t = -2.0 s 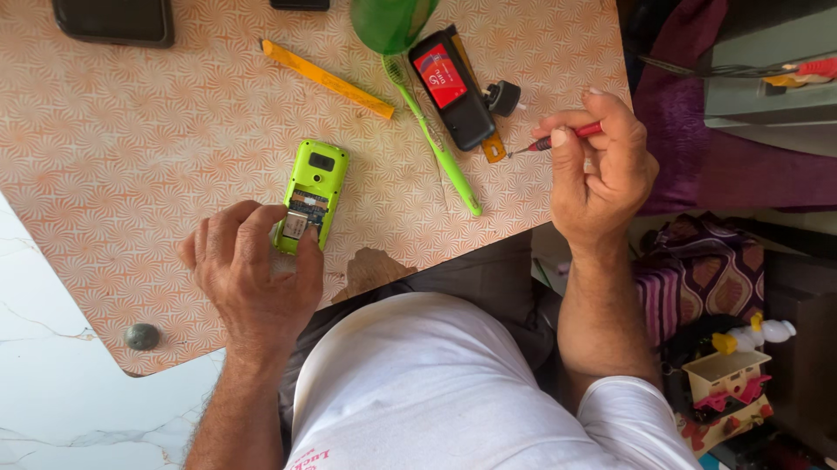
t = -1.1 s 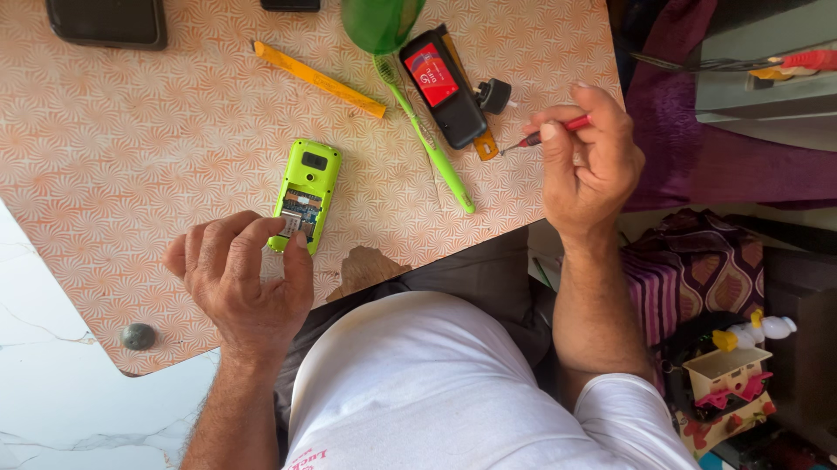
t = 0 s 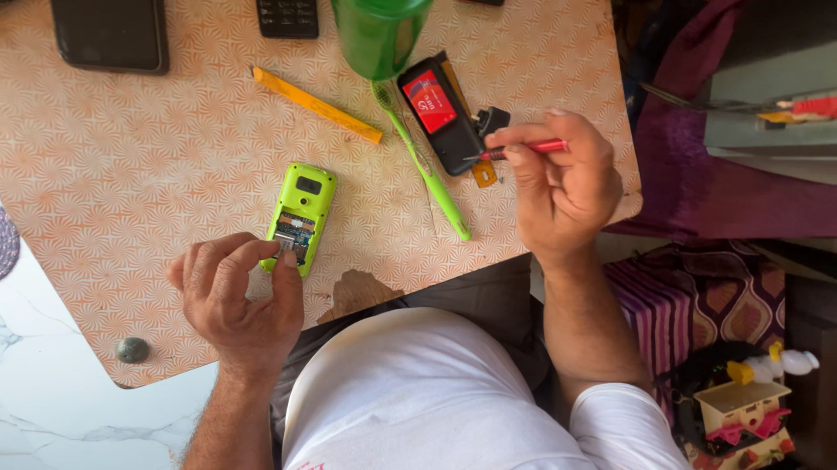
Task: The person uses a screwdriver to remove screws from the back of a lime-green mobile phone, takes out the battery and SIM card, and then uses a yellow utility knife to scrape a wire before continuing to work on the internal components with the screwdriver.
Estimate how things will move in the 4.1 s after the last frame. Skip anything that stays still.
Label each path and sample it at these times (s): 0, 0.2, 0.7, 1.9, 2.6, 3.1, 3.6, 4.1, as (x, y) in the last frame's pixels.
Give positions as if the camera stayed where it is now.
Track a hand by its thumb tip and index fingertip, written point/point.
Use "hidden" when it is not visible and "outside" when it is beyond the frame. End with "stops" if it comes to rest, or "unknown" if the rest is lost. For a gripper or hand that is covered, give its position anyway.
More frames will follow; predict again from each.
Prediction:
lime-green mobile phone: (299, 219) (302, 222) (298, 227) (285, 236) stops
red precision screwdriver: (522, 150) (504, 145) (500, 142) (364, 253) (358, 256) stops
left hand: (281, 252)/(271, 249) (282, 254)/(272, 251) (286, 257)/(273, 256) (341, 265)/(328, 261) (337, 262)/(312, 266) stops
right hand: (517, 145)/(552, 114) (495, 140)/(526, 106) (495, 138)/(525, 101) (368, 247)/(373, 208) (365, 246)/(370, 210) (361, 247)/(364, 209) (363, 252)/(367, 219) (359, 249)/(369, 212)

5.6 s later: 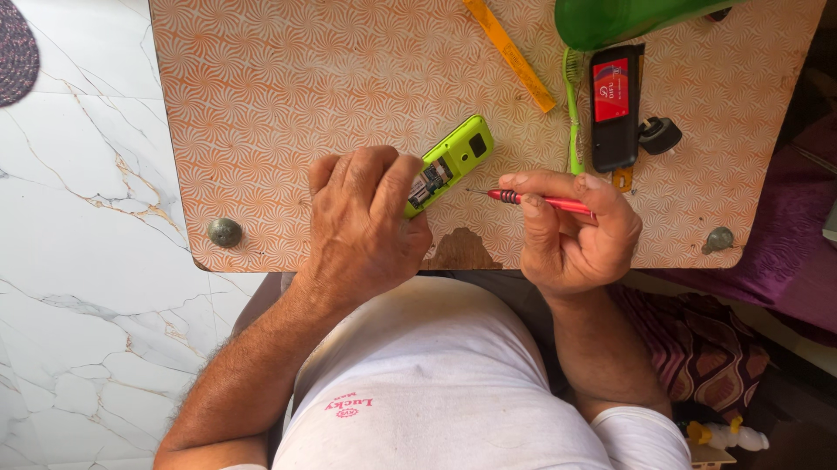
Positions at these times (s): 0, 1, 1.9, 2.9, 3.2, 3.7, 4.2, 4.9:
red precision screwdriver: (538, 201) (545, 188) (527, 176) (504, 181) stops
right hand: (534, 200)/(582, 176) (547, 186)/(603, 161) (518, 175)/(561, 141) (494, 181)/(519, 166) (493, 185)/(513, 170) (508, 193)/(517, 174) (494, 190)/(510, 179) (500, 186)/(517, 165)

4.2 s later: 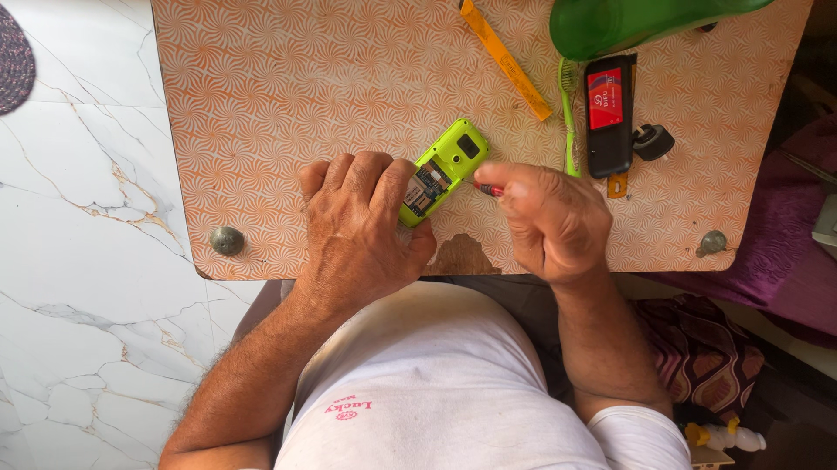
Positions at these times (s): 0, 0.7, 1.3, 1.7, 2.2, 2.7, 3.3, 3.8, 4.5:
right hand: (495, 201)/(511, 190) (501, 197)/(517, 177) (494, 195)/(513, 181) (497, 192)/(509, 185) (508, 184)/(521, 177) (499, 182)/(510, 172) (487, 194)/(512, 180) (503, 189)/(503, 176) (481, 192)/(492, 179)

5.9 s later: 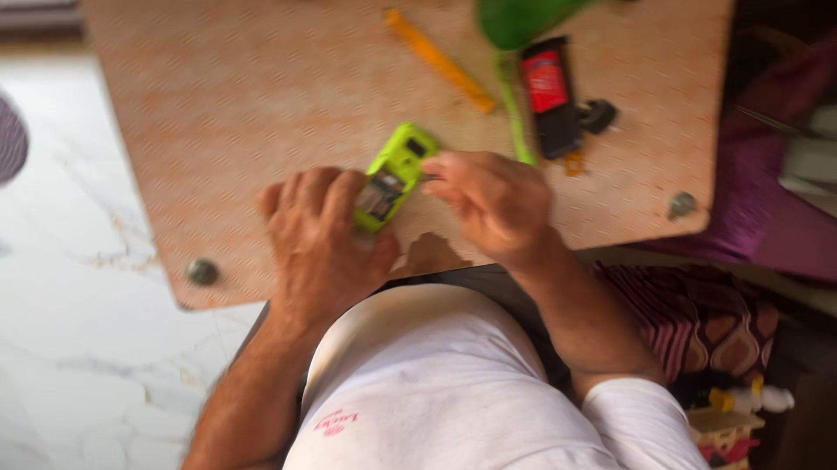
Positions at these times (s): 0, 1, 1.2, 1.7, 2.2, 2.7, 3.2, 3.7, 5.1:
red precision screwdriver: (432, 178) (654, 158) (622, 149) (601, 134) (604, 138) (496, 166) (510, 162) (499, 158) (463, 192)
left hand: (384, 231)/(366, 177) (393, 220)/(367, 174) (390, 220)/(367, 178) (393, 224)/(366, 176) (394, 229)/(369, 183) (398, 215)/(378, 173) (385, 210)/(361, 174) (375, 209)/(363, 184) (389, 224)/(373, 218)
right hand: (430, 180)/(444, 162) (646, 151)/(687, 130) (613, 139)/(648, 119) (591, 124)/(628, 96) (605, 129)/(651, 96) (491, 160)/(515, 124) (514, 153)/(542, 122) (499, 150)/(527, 115) (476, 184)/(505, 144)

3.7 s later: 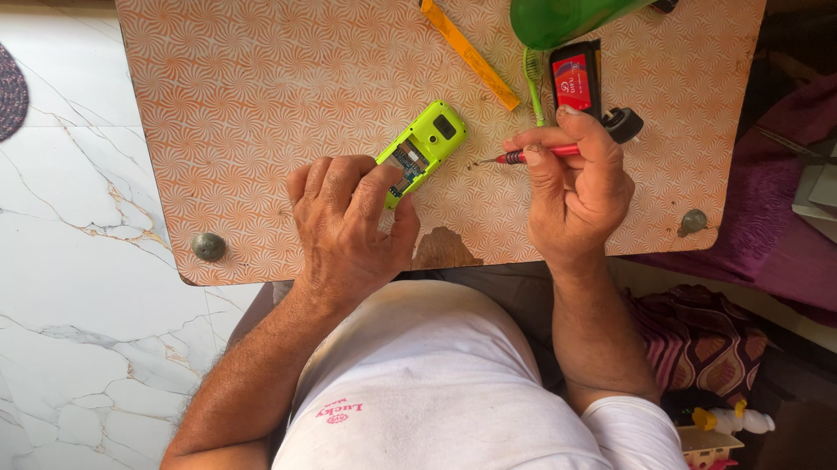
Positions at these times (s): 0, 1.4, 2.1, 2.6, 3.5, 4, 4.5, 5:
lime-green mobile phone: (418, 154) (415, 160) (415, 160) (415, 160) (457, 147) (433, 169) (426, 191) (409, 196)
red precision screwdriver: (532, 154) (495, 183) (494, 194) (488, 193) (586, 178) (588, 179) (550, 173) (515, 163)
left hand: (401, 195)/(394, 167) (416, 210)/(403, 202) (416, 205)/(402, 207) (419, 208)/(403, 211) (467, 172)/(433, 107) (408, 211)/(460, 147) (434, 224)/(442, 176) (421, 222)/(424, 177)
right hand: (533, 146)/(566, 113) (510, 176)/(543, 139) (504, 192)/(543, 147) (494, 192)/(527, 148) (596, 173)/(658, 137) (592, 176)/(647, 136) (550, 170)/(596, 134) (520, 160)/(558, 118)

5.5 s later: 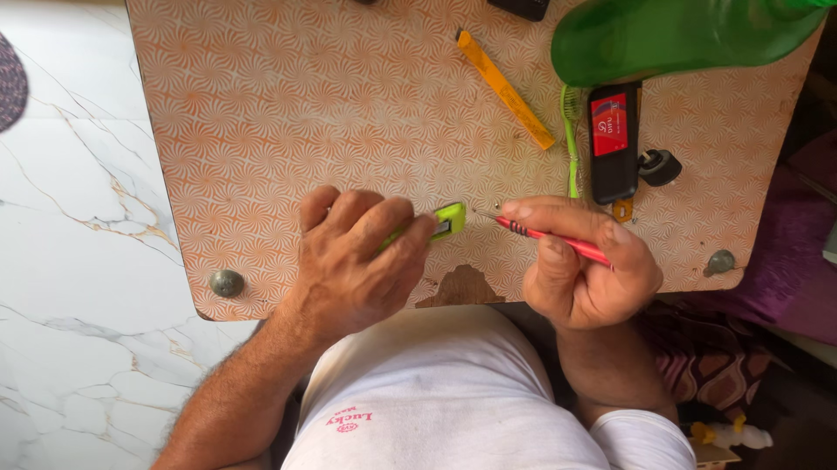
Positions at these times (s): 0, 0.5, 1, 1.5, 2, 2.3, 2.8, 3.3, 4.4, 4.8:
red precision screwdriver: (544, 236) (537, 224) (524, 213) (515, 211) (510, 210) (499, 198) (497, 207) stops
left hand: (421, 241)/(432, 217) (430, 249)/(436, 200) (424, 244)/(438, 207) (424, 247)/(438, 211) (422, 249)/(435, 212) (417, 249)/(429, 214) (420, 257)/(430, 215) (417, 252)/(429, 215) stops
right hand: (551, 243)/(611, 212) (537, 224)/(586, 195) (510, 209)/(542, 186) (504, 206)/(538, 175) (501, 206)/(531, 174) (492, 198)/(526, 159) (483, 204)/(521, 180) (481, 205)/(524, 169) (479, 204)/(523, 179) (494, 209)/(532, 183)

